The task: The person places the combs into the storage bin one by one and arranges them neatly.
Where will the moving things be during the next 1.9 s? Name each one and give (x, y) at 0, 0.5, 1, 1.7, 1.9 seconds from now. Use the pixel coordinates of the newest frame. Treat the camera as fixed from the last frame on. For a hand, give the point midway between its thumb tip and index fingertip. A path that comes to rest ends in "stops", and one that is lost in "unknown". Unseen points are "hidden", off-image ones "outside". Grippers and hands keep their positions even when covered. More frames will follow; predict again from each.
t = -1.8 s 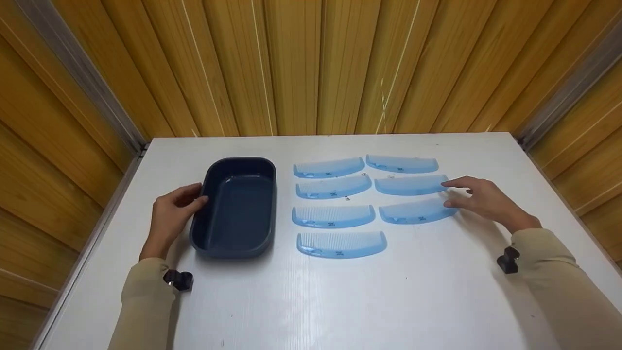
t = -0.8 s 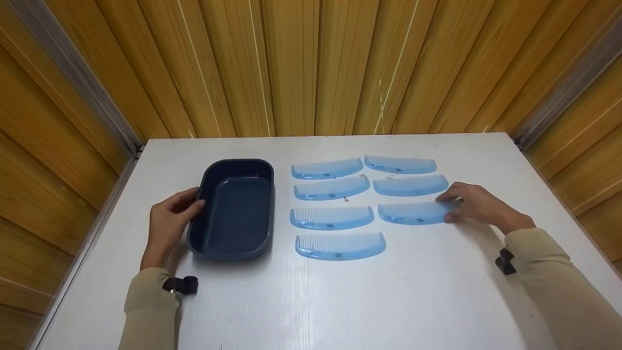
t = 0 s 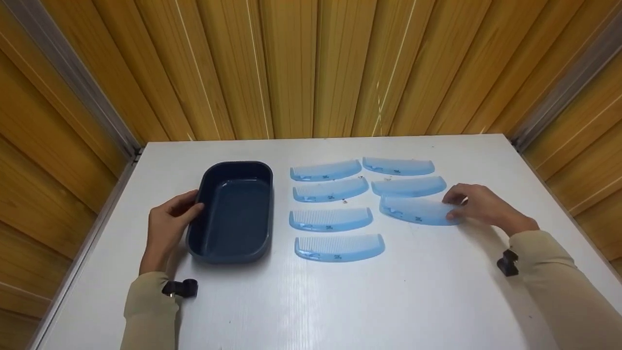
translucent light blue comb: (421, 212) (422, 211) (421, 200) (410, 177) (404, 173)
right hand: (451, 214) (454, 212) (454, 206) (442, 193) (436, 192)

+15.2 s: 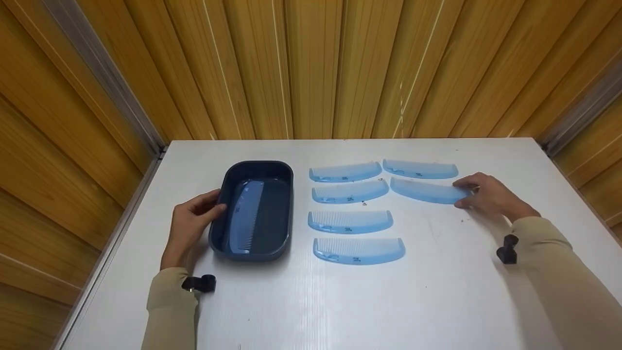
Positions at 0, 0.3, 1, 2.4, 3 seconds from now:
translucent light blue comb: (431, 192) (431, 191) (431, 190) (410, 164) (392, 166)
right hand: (461, 198) (461, 199) (464, 195) (435, 185) (410, 189)

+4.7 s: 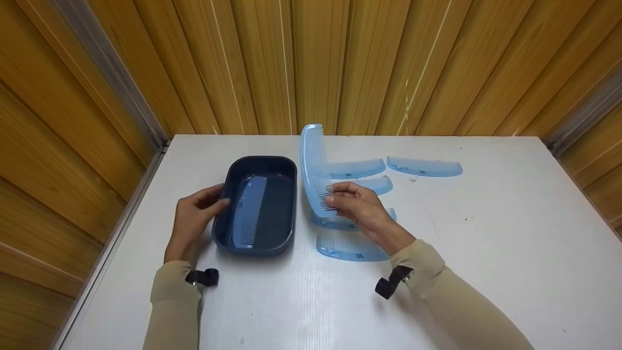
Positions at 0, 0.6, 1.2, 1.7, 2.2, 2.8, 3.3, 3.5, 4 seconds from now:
translucent light blue comb: (315, 172) (293, 175) (272, 183) (262, 190) (254, 195) (246, 205) (244, 211) stops
right hand: (333, 197) (309, 200) (285, 206) (273, 211) (266, 214) (257, 218) (252, 225) (251, 224) (256, 209)

